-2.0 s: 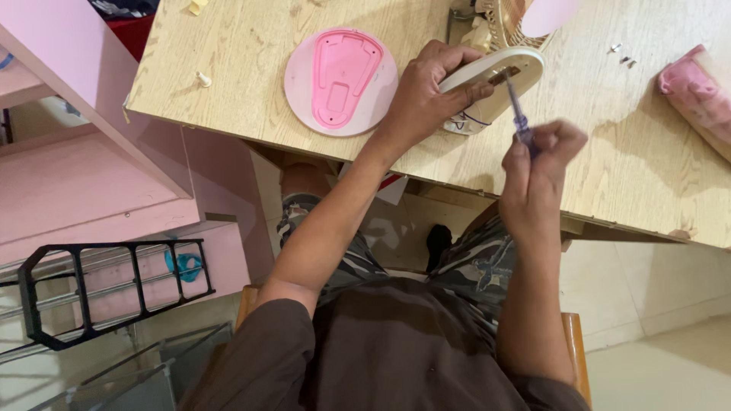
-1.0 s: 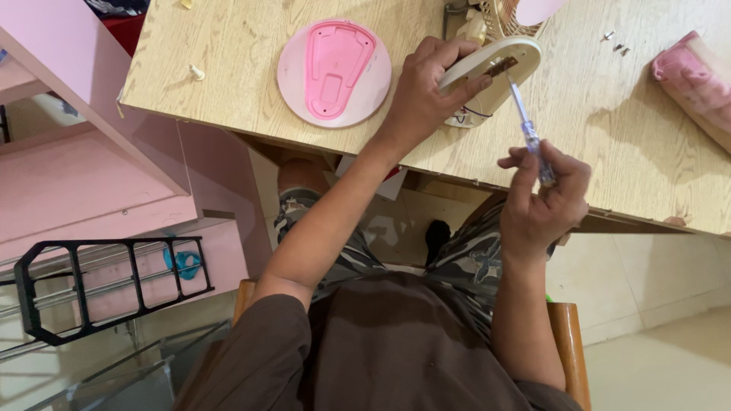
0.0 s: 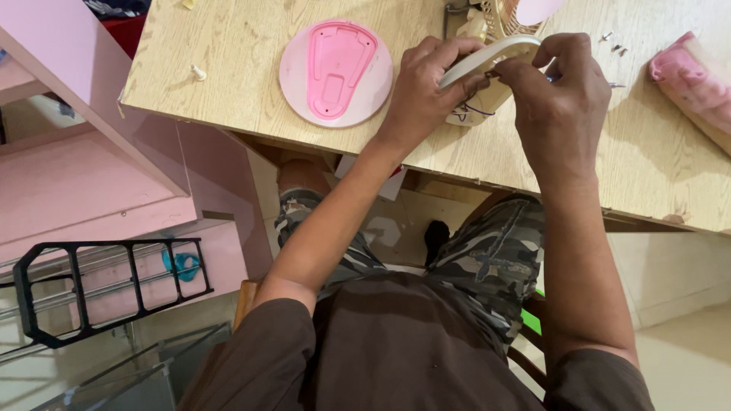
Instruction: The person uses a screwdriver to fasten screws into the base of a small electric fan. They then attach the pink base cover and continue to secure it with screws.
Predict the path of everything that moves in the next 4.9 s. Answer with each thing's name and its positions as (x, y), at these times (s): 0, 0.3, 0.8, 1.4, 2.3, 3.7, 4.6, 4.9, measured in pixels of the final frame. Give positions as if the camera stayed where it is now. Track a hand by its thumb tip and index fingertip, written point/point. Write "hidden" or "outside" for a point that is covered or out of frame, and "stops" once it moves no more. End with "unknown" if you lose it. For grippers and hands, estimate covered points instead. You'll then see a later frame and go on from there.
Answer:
purple-handled screwdriver: (562, 80) (559, 82) (556, 75) (578, 96) (509, 125) (513, 125) (516, 124) (520, 125)
right hand: (517, 69)/(505, 73) (508, 65)/(501, 67) (519, 68)/(496, 63) (538, 90)/(557, 66) (507, 147)/(533, 153) (515, 149)/(526, 146) (516, 141)/(531, 141) (522, 136)/(541, 139)

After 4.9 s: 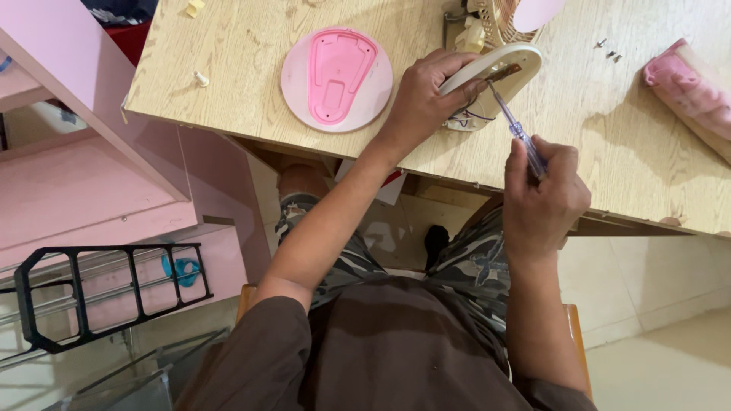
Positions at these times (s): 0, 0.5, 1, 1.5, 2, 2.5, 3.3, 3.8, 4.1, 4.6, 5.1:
purple-handled screwdriver: (516, 130) (508, 130) (508, 130) (500, 131) (500, 132) (497, 131) stops
left hand: (485, 83)/(482, 56) (485, 81)/(482, 55) (449, 108)/(462, 78) (443, 118)/(470, 81) (472, 142)/(497, 115) (493, 154)/(512, 127) (486, 157)/(506, 136) (486, 156)/(508, 134) (489, 160)/(499, 142) (489, 159)/(506, 142) (496, 159)/(501, 145)
right hand: (518, 140)/(536, 144) (506, 141)/(518, 132) (505, 141)/(520, 133) (499, 156)/(515, 150) (495, 152)/(514, 150) (497, 163)/(511, 150) (488, 162)/(505, 155) (486, 167)/(502, 167) (478, 169)/(509, 164) (482, 170)/(501, 173) (491, 168)/(496, 170)

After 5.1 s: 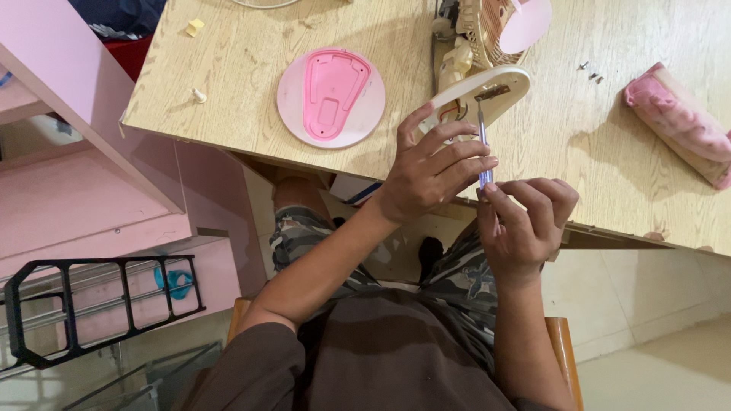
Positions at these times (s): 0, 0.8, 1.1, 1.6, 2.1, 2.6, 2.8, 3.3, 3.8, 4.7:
right hand: (484, 184)/(488, 187) (479, 187)/(493, 188) (480, 185)/(494, 190) (481, 189)/(488, 188) (475, 182)/(502, 191) (466, 192)/(491, 198) (467, 189)/(493, 196) (468, 185)/(493, 194) stops

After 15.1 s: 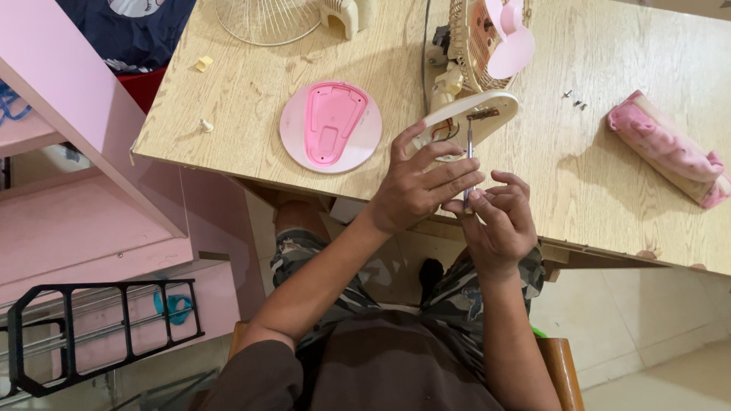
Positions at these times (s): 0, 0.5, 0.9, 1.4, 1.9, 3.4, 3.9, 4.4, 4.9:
purple-handled screwdriver: (469, 167) (469, 166) (471, 167) (532, 210) (505, 145) (494, 153) (493, 152) (515, 140) (514, 136)
left hand: (468, 194)/(484, 176) (473, 203)/(475, 173) (473, 202)/(480, 181) (472, 173)/(463, 142) (485, 127)/(470, 77) (443, 122)/(473, 103) (457, 128)/(476, 106) stops
right hand: (453, 195)/(470, 200) (445, 198)/(471, 198) (446, 200)/(477, 202) (579, 210)/(579, 213) (495, 130)/(493, 108) (479, 128)/(486, 113) (479, 125)/(487, 113) (491, 112)/(519, 106) (492, 103)/(509, 101)

